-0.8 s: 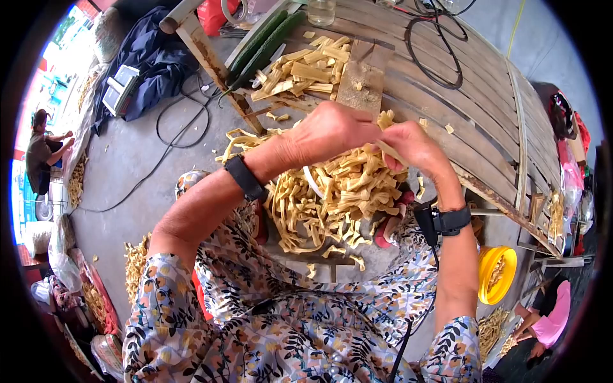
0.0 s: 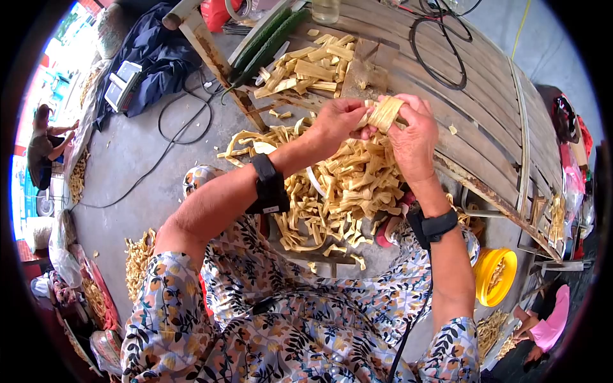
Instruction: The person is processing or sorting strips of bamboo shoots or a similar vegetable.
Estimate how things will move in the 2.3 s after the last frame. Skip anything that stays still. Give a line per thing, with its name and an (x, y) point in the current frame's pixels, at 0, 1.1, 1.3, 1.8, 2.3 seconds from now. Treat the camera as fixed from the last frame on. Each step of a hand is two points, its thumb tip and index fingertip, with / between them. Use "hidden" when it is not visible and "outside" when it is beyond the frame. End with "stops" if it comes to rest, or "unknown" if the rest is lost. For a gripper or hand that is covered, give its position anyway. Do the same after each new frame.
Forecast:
pale yellow bamboo shoot strip: (384, 114) (390, 111) (399, 108) (384, 105) (398, 100)
left hand: (371, 110)/(378, 118) (363, 114)/(366, 131) (365, 113)/(367, 129) (358, 105)/(368, 118) (359, 107)/(360, 124)
right hand: (380, 114)/(390, 98) (398, 106)/(392, 100) (378, 114)/(373, 106) (395, 99)/(386, 97) (389, 103)/(383, 98)

